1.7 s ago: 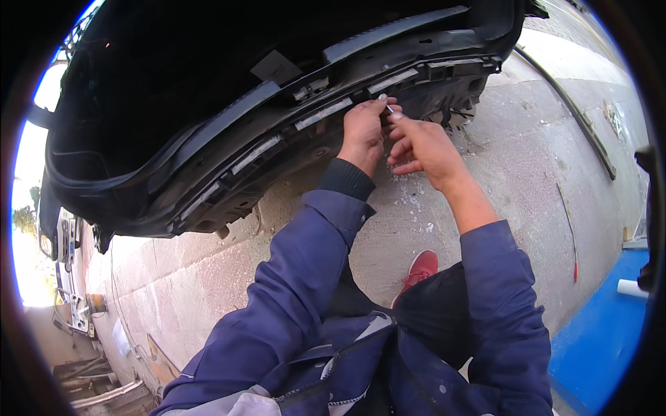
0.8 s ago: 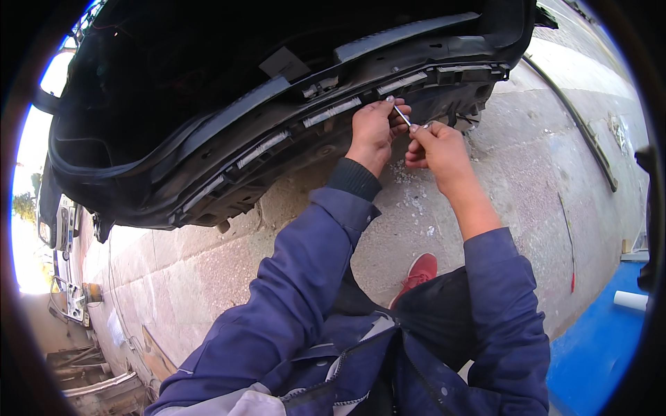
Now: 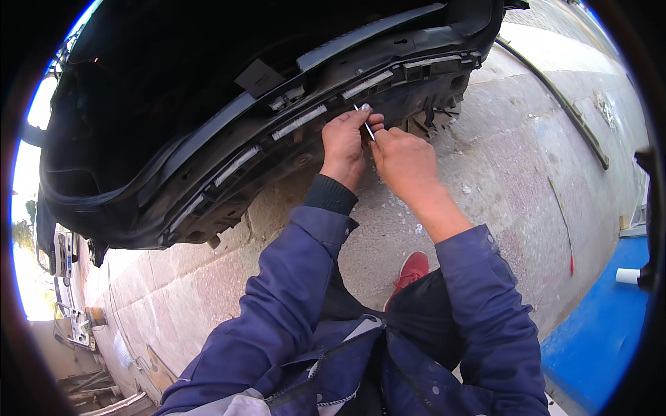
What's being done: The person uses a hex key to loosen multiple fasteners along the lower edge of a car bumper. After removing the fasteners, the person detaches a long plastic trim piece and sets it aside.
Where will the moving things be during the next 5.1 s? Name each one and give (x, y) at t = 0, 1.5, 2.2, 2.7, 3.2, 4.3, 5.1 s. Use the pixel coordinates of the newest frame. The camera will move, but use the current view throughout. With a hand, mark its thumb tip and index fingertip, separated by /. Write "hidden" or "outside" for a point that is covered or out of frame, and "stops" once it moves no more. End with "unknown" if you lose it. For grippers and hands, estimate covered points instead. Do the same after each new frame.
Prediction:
silver L-shaped hex key: (367, 127) (436, 91) (451, 83) (447, 81) (443, 79) (426, 97) (434, 89)
left hand: (363, 107)/(370, 111) (353, 128)/(359, 124) (388, 135)/(393, 139) (422, 73)/(421, 60) (425, 80)/(435, 63) (431, 80)/(460, 70) (417, 107)/(411, 109)
right hand: (372, 142)/(382, 141) (448, 100)/(447, 115) (458, 91)/(460, 103) (455, 70)/(438, 82) (435, 82)/(432, 98) (439, 86)/(430, 90) (444, 75)/(436, 84)

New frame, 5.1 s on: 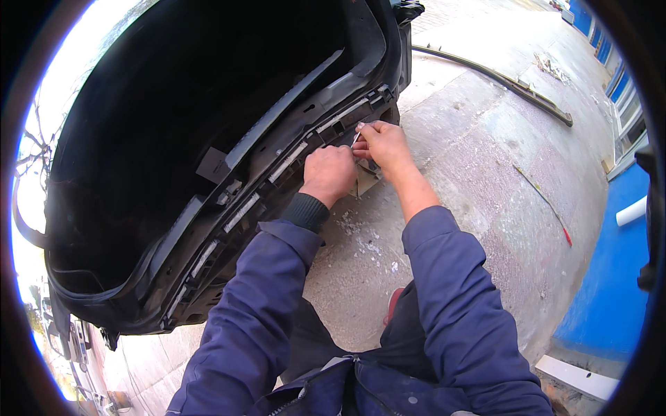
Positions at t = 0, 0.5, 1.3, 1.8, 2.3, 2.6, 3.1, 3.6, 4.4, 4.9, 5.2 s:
silver L-shaped hex key: (356, 138) (355, 140) (353, 143) (347, 142) (355, 151) (359, 157) hidden hidden (371, 115) (375, 99) (371, 104)
left hand: (345, 162)/(341, 165) (348, 161)/(343, 162) (351, 157)/(345, 162) (343, 153)/(338, 161) (364, 165)/(361, 167) (358, 160)/(354, 169) (364, 160)/(359, 161) (371, 160)/(363, 165) (379, 106)/(394, 111) (367, 97)/(376, 99) (364, 105)/(375, 105)
right hand: (360, 122)/(356, 133) (358, 119)/(355, 131) (359, 120)/(358, 134) (354, 116)/(357, 130) (349, 123)/(355, 129) (354, 122)/(361, 128) (355, 123)/(361, 126) (355, 131)/(358, 127) (411, 92)/(416, 107) (381, 94)/(379, 101) (373, 100)/(373, 106)

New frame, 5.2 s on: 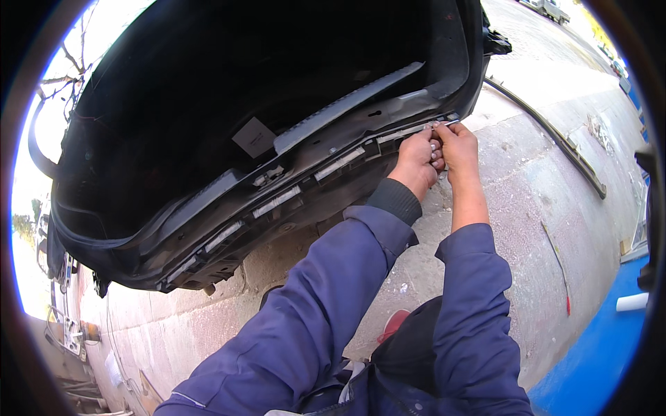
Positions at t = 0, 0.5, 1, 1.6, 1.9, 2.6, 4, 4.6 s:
silver L-shaped hex key: (435, 127) (438, 134) (437, 136) (441, 133) (441, 120) (439, 129) (424, 141) (424, 149)
left hand: (428, 126)/(439, 130) (276, 148)/(280, 148) (215, 158)/(211, 173) (218, 159)/(213, 174) (219, 159)/(214, 173) (219, 158)/(216, 171) (341, 162)/(341, 153) (416, 149)/(420, 145)
right hand: (438, 124)/(436, 129) (434, 127)/(435, 132) (432, 130)/(433, 135) (426, 132)/(427, 138) (424, 134)/(425, 138) (437, 138)/(435, 159) (430, 140)/(439, 155) (435, 137)/(428, 157)

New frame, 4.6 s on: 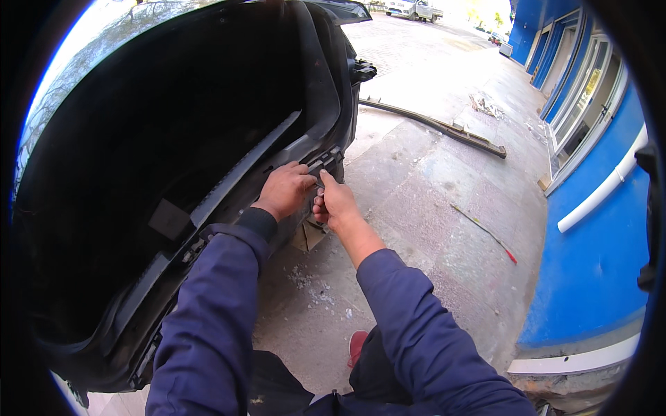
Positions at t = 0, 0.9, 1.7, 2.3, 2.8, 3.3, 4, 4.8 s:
left hand: (311, 188)/(313, 184) (309, 188)/(310, 182) (309, 185)/(307, 185) stops
right hand: (324, 172)/(323, 191) (322, 192)/(336, 194) (330, 180)/(324, 193) (322, 177)/(311, 184) (315, 178)/(321, 188) (308, 189)/(302, 197) (323, 178)/(310, 192) (316, 178)/(315, 193)

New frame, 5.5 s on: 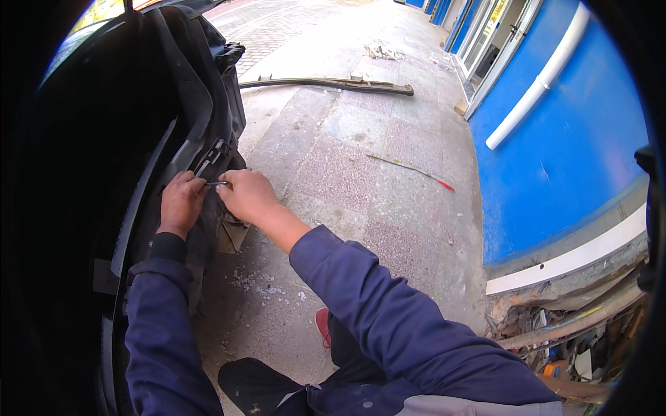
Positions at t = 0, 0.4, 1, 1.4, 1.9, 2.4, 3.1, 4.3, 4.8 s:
silver L-shaped hex key: (216, 184) (213, 189) (212, 187) (214, 187) (223, 181) (232, 174) (240, 173) (249, 174) (253, 178)
right hand: (219, 185)/(229, 181) (215, 190)/(226, 191) (217, 194)/(224, 191) (217, 183)/(222, 195) (215, 198)/(215, 187) (239, 168)/(239, 173) (248, 166)/(246, 172) (258, 166)/(254, 171) (258, 169)/(261, 181)

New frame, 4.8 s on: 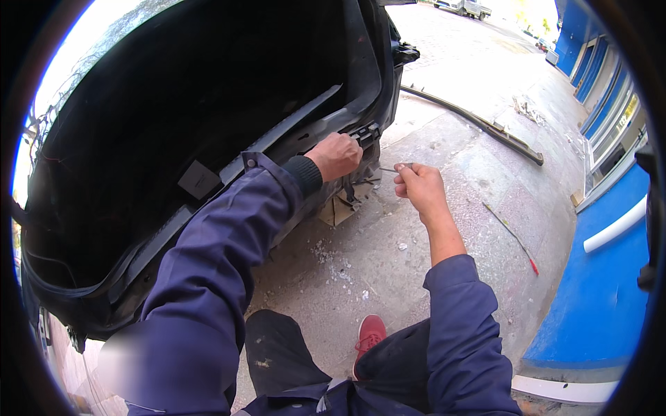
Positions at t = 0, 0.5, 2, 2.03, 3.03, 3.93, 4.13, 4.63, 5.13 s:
silver L-shaped hex key: (390, 171) (381, 172) (219, 275) (219, 275) (218, 283) (195, 270) (195, 270) (192, 265) (189, 266)
left hand: (349, 157)/(347, 153) (362, 209)/(362, 216) (213, 265)/(220, 276) (212, 264)/(219, 275) (203, 268)/(214, 274) (173, 270)/(180, 277) (172, 265)/(178, 273) stops
right hand: (398, 165)/(395, 177) (391, 166)/(386, 173) (217, 277)/(227, 290) (217, 277)/(227, 289) (219, 279)/(227, 289) (211, 258)/(207, 265) (210, 259)/(205, 266) stops

